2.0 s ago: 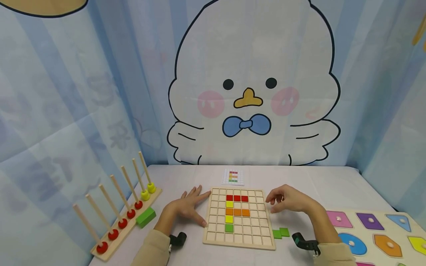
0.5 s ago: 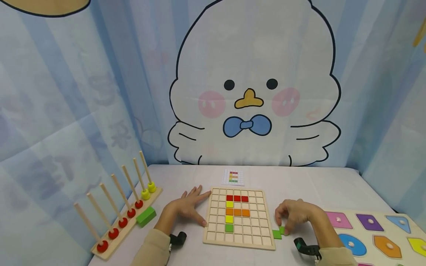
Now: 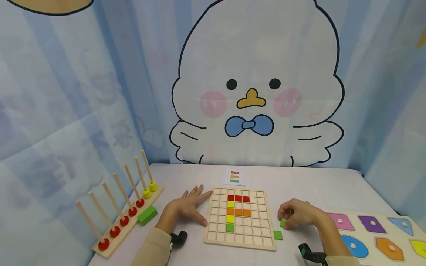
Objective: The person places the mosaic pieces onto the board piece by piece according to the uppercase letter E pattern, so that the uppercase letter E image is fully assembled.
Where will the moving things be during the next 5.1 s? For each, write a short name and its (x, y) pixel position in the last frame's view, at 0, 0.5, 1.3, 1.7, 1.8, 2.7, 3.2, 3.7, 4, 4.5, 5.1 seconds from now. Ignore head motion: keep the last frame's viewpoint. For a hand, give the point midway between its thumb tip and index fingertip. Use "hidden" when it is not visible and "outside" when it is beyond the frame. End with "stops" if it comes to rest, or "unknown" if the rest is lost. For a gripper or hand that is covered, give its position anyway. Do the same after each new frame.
green square mosaic tile: (283, 223) (283, 223) (275, 206) (266, 198) (264, 198) (247, 214) (245, 218) (239, 227) stops
right hand: (283, 223) (284, 222) (273, 202) (266, 197) (265, 198) (247, 213) (244, 218) (239, 228) (239, 229) (240, 225) (259, 206)

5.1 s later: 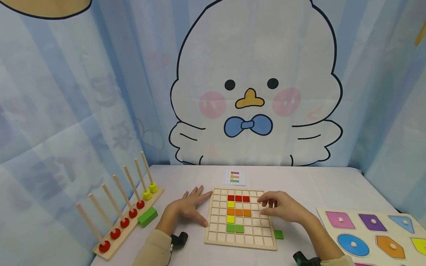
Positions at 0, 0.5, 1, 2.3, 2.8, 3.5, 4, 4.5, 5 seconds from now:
green square mosaic tile: (279, 234) (279, 234) (279, 234) (278, 227) (276, 212) (269, 199) (262, 200) (257, 204) (254, 213)
right hand: (259, 206) (271, 212) (276, 223) (279, 226) (275, 210) (270, 197) (263, 200) (259, 204) (256, 212)

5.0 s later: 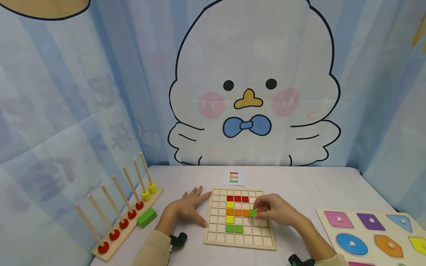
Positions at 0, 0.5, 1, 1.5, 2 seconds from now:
green square mosaic tile: (253, 213) (249, 225) (248, 229) (247, 229) hidden
right hand: (255, 212) (251, 225) (250, 228) (249, 228) unknown

